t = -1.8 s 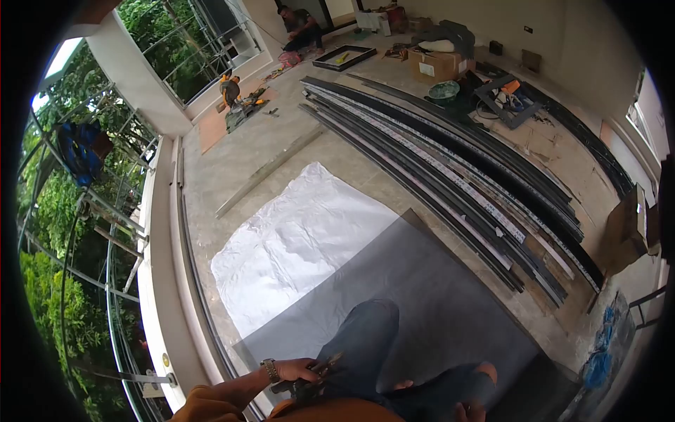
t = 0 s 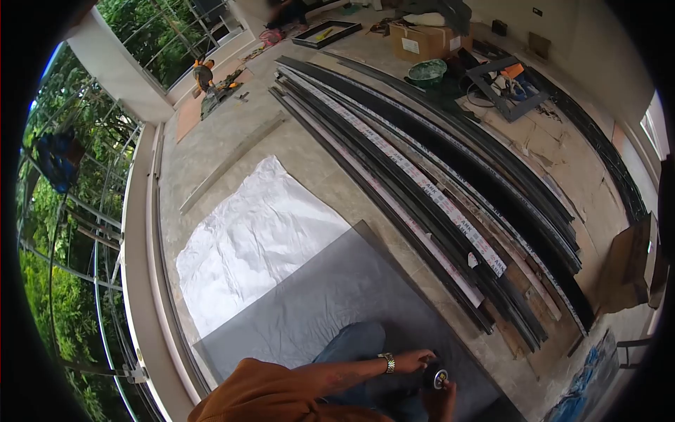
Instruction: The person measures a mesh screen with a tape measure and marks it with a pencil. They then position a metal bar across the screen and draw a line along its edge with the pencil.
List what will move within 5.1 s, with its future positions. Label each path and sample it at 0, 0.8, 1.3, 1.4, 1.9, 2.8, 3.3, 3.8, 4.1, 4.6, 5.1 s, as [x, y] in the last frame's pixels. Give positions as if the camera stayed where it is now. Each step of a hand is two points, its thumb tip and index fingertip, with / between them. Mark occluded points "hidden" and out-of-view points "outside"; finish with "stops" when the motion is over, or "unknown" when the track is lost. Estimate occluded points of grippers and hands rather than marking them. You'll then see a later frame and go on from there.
yellow tape measure with black case: [437, 378] [421, 379] [421, 377] [442, 376] [465, 381] [439, 340] [447, 343] [478, 376] stops
left hand: [424, 367]/[431, 357] [425, 362]/[423, 362] [406, 365]/[408, 358] [403, 338]/[405, 330] [351, 266]/[354, 254] [344, 259]/[354, 242] [342, 255]/[352, 239] [335, 251]/[347, 236] [335, 250]/[347, 235] [340, 251]/[349, 239] [382, 296]/[385, 292]
right hand: [436, 384]/[432, 378] [425, 379]/[423, 376] [414, 383]/[422, 373] [432, 382]/[438, 375] [461, 378]/[463, 383] [433, 335]/[438, 341] [442, 340]/[450, 346] [472, 373]/[480, 379] stops

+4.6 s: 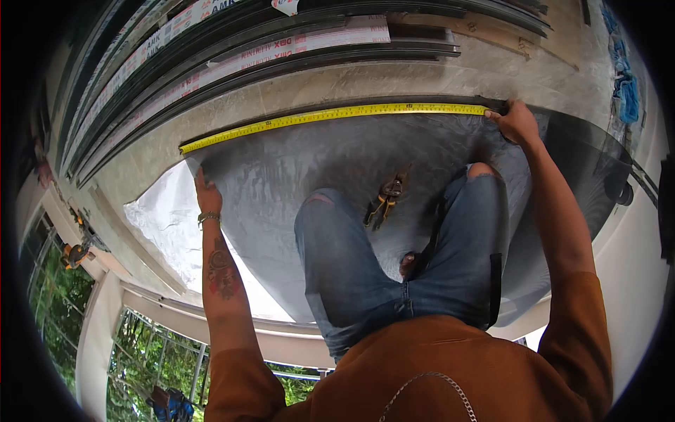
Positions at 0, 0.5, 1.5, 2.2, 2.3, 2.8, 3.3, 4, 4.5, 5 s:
yellow tape measure with black case: [498, 109] [498, 108] [498, 108] [488, 109] [488, 109] [491, 108] [495, 112] [525, 127] [525, 126] [519, 129]
short wooden pencil: hidden [264, 179] [309, 117] [188, 159] [186, 158] [188, 157] hidden hidden hidden hidden
left hand: [212, 182]/[200, 165] [270, 180]/[268, 167] [320, 113]/[321, 111] [192, 155]/[184, 152] [189, 156]/[178, 154] [193, 151]/[180, 149] [200, 145]/[178, 149] stops
right hand: [487, 116]/[506, 114] [487, 114]/[506, 110] [488, 114]/[507, 109] [491, 113]/[509, 103] [491, 114]/[509, 103] [488, 114]/[506, 108] [485, 123]/[506, 113] [514, 137]/[522, 116] [457, 117]/[461, 94] [396, 102]/[401, 98]

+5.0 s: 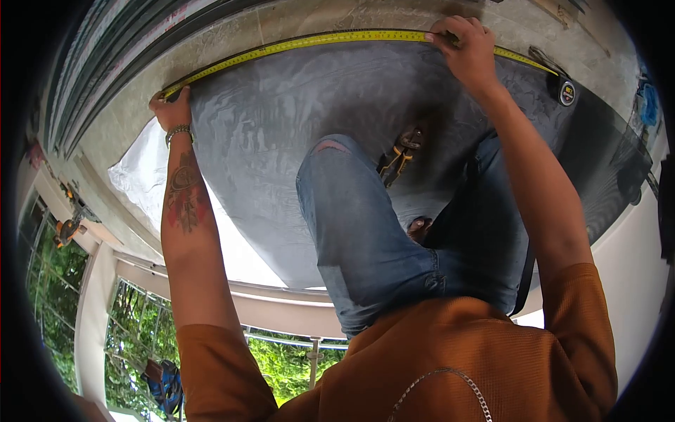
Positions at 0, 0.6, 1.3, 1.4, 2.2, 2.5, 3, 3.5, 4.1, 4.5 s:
right hand: [428, 36]/[433, 33] [414, 35]/[424, 29] [395, 38]/[415, 29] stops

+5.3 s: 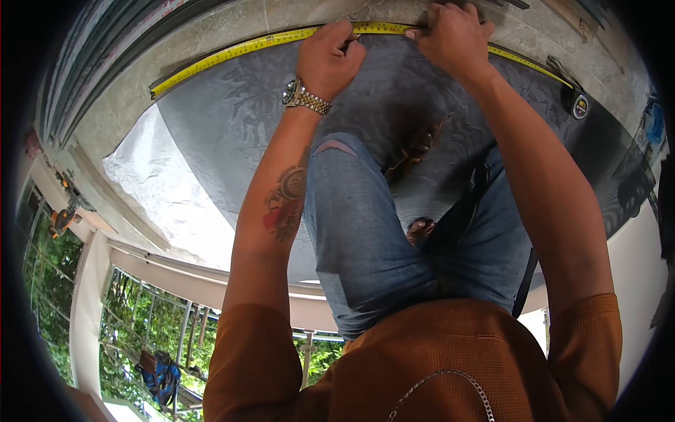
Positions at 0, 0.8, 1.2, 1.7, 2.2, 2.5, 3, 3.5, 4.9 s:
yellow tape measure with black case: [577, 104] [579, 105] [579, 104] [584, 108] [575, 92] [571, 91] [577, 191] [554, 218] [531, 223]
yellow-handled tin snips: [418, 148] [418, 148] [418, 148] [418, 148] [418, 148] [418, 148] [418, 148] [418, 148] [409, 166]
short wooden pencil: [349, 42] [350, 41] [351, 44] [337, 84] [255, 243] [259, 274] [264, 302] hidden hidden
left hand: [355, 44]/[349, 42] [357, 44]/[351, 43] [357, 47]/[353, 45] [352, 88]/[349, 84] [257, 249]/[256, 234] [316, 300]/[312, 293] [270, 304]/[267, 297] [278, 241]/[275, 238] [391, 184]/[379, 164]
right hand: [414, 32]/[434, 24] [414, 31]/[433, 25] [414, 32]/[433, 25] [412, 32]/[436, 26] [562, 93]/[580, 75] [563, 98]/[576, 83] [571, 194]/[578, 181] [550, 221]/[551, 202] [529, 227]/[528, 213]

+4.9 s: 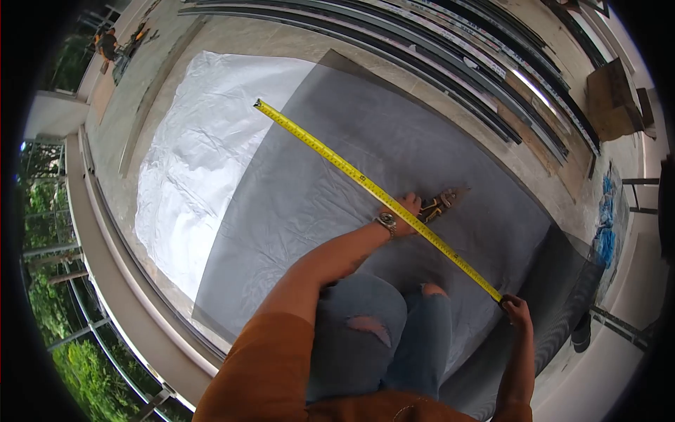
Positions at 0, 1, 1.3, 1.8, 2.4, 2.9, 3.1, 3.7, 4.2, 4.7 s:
yellow tape measure with black case: [506, 304] [490, 304] [485, 301] [481, 296] [485, 309] stops
yellow-handled tin snips: [439, 205] [280, 260] stops
short wooden pencil: hidden hidden hidden hidden hidden hidden hidden [265, 188] [258, 189] [351, 236]
left hand: [413, 224]/[413, 204] [287, 180]/[288, 191] [283, 174]/[283, 182] [282, 180]/[281, 184] [278, 178]/[277, 181] [280, 179]/[278, 181] [280, 179]/[277, 182] [279, 187]/[275, 192] [267, 191]/[269, 188] [360, 239]/[365, 232]
right hand: [505, 304]/[502, 299] [495, 299]/[493, 293] [489, 299]/[488, 293] [469, 284]/[475, 278] [419, 262]/[427, 264] [413, 261]/[423, 262] stops

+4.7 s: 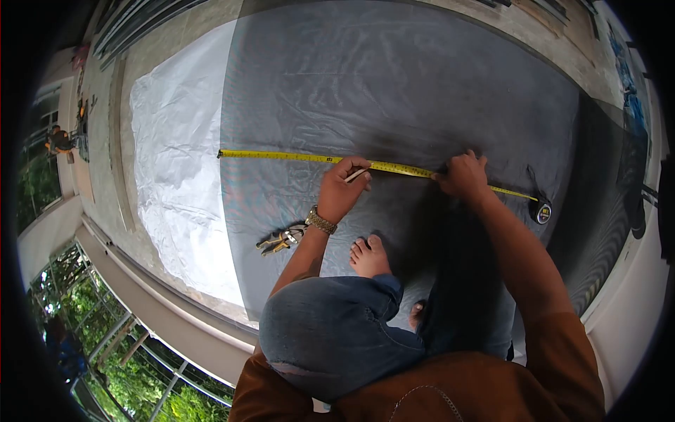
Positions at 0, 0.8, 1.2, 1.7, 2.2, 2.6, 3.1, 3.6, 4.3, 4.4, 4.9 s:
yellow tape measure with black case: [541, 211] [536, 212] [534, 220] [535, 221] [458, 190] [440, 186] [425, 184] [426, 184] [432, 185] [433, 186] [440, 188]
short wooden pencil: [355, 175] [236, 161] [231, 160] [232, 159] [232, 159] [231, 156] [224, 163] [365, 184] [378, 184] stops
left hand: [367, 175]/[370, 164] [243, 156]/[228, 152] [245, 154]/[230, 151] [246, 153]/[230, 149] [246, 152]/[229, 149] [246, 150]/[227, 149] [231, 156]/[225, 150] [375, 184]/[376, 182] [381, 186]/[378, 183] stops
right hand: [438, 178]/[454, 176] [436, 177]/[452, 175] [436, 186]/[454, 183] [425, 180]/[417, 160] [407, 175]/[356, 165] [389, 165]/[354, 161] [376, 160]/[351, 164] stops

